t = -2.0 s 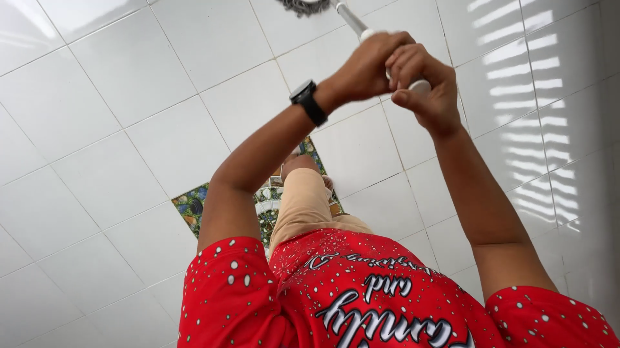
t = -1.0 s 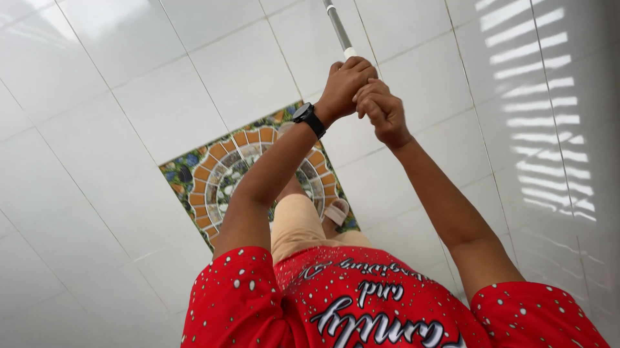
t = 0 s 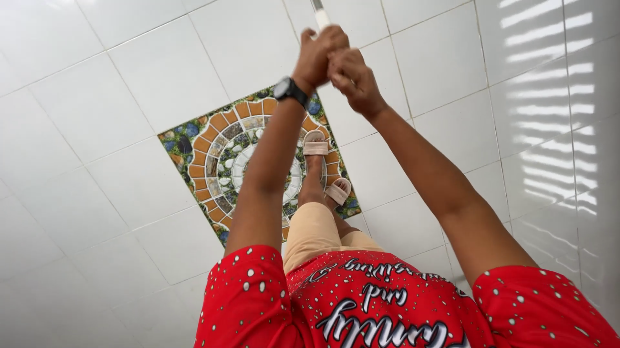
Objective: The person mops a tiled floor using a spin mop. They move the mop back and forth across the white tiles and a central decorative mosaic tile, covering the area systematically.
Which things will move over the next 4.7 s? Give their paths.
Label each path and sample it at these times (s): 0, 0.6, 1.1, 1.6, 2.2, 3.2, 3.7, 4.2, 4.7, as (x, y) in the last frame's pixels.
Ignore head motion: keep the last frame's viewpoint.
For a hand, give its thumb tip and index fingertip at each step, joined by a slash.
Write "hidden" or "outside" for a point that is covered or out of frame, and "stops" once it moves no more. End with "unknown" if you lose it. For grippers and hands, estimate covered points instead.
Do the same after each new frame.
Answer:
spin mop with metal handle and gray head: (319, 8) (227, 44) outside outside (249, 145) (162, 202) (150, 295) (142, 248) (134, 208)
left hand: (341, 56)/(340, 57) (306, 86)/(305, 87) outside outside (312, 170)/(309, 164) (225, 212)/(221, 213) (230, 294)/(223, 298) (114, 177)/(115, 173) (192, 217)/(187, 217)
right hand: (338, 72)/(338, 86) (292, 106)/(297, 126) outside outside (292, 217)/(304, 226) (195, 262)/(205, 264) outside (40, 229)/(67, 223) (149, 274)/(168, 268)

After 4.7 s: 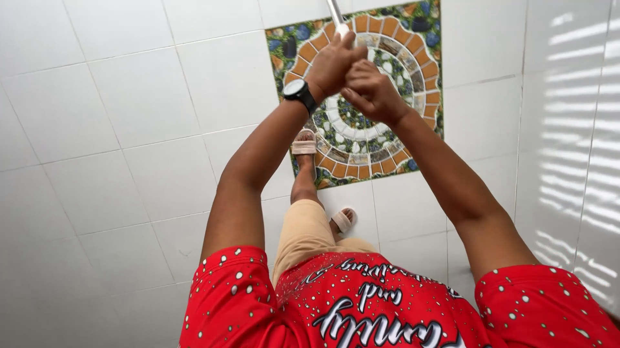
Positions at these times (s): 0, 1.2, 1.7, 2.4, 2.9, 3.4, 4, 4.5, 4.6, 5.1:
spin mop with metal handle and gray head: (336, 14) (469, 33) (562, 40) outside outside outside outside outside outside outside
left hand: (363, 65)/(360, 61) (460, 97)/(467, 92) (542, 111)/(549, 107) (571, 14)/(585, 8) outside outside outside outside outside outside
right hand: (341, 91)/(349, 99) (456, 121)/(465, 127) (605, 119)/(593, 138) outside/(615, 36) outside outside outside outside outside outside

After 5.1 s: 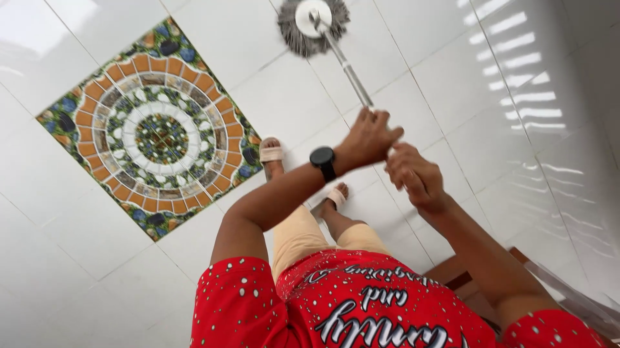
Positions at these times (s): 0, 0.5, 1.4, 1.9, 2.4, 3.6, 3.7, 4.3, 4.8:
spin mop with metal handle and gray head: (357, 85) hidden hidden outside outside (434, 59) (404, 46) (256, 16) (250, 53)
left hand: (388, 134)/(396, 127) (382, 78)/(381, 75) outside (519, 62)/(533, 37) (517, 32)/(512, 37) (486, 77)/(486, 78) (458, 64)/(459, 65) (290, 41)/(291, 33) (306, 60)/(312, 60)
right hand: (399, 164)/(396, 186) (385, 94)/(382, 116) outside/(439, 7) (576, 21)/(533, 54) (534, 54)/(538, 64) (543, 93)/(563, 108) (504, 76)/(525, 93) (277, 56)/(305, 66) (309, 100)/(320, 101)

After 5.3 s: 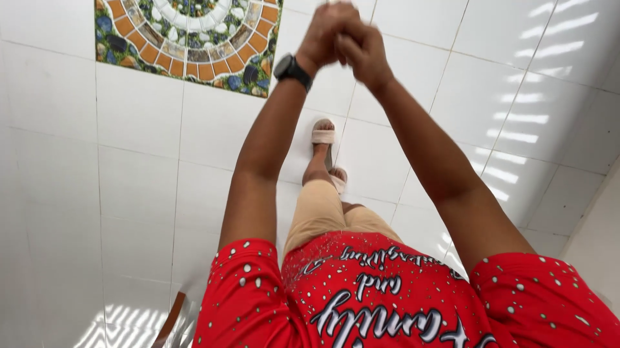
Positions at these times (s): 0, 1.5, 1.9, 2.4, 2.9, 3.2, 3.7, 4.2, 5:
spin mop with metal handle and gray head: hidden (197, 32) (192, 41) (186, 51) (71, 12) outside (171, 83) (111, 70) (278, 166)
left hand: (357, 44)/(357, 35) (272, 89)/(264, 92) outside (278, 93)/(276, 86) (171, 33)/(171, 43) (153, 11)/(156, 20) (267, 85)/(262, 88) (208, 64)/(197, 63) (368, 198)/(360, 196)
right hand: (341, 39)/(331, 45) (247, 119)/(239, 130) outside/(158, 0) (253, 116)/(247, 125) (112, 60)/(89, 58) (105, 33)/(87, 35) (235, 114)/(218, 117) (154, 87)/(140, 87) (341, 244)/(329, 241)

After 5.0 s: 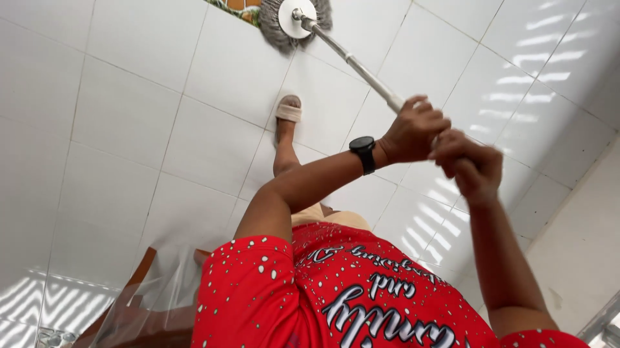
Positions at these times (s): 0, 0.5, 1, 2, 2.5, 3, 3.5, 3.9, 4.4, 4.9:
spin mop with metal handle and gray head: (368, 76) outside outside outside outside outside (414, 82) outside (479, 55) (542, 18)
left hand: (444, 131)/(437, 129) (328, 1)/(322, 10) (386, 25)/(380, 32) outside outside (419, 15)/(420, 12) (382, 143)/(393, 142) (445, 41)/(455, 38) (438, 133)/(449, 131) (506, 56)/(507, 64)
right hand: (446, 152)/(426, 153) (303, 13)/(289, 24) (372, 41)/(357, 33) outside outside outside/(406, 18) (378, 141)/(373, 152) (440, 20)/(436, 32) (456, 119)/(441, 133) (504, 62)/(501, 78)

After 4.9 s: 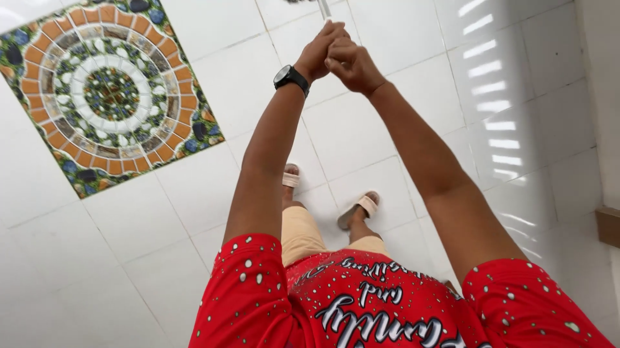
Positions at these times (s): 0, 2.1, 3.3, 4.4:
spin mop with metal handle and gray head: (325, 10) (484, 0) outside outside
left hand: (339, 45)/(343, 50) (471, 32)/(471, 36) outside outside
right hand: (330, 64)/(341, 74) (479, 34)/(486, 46) outside outside

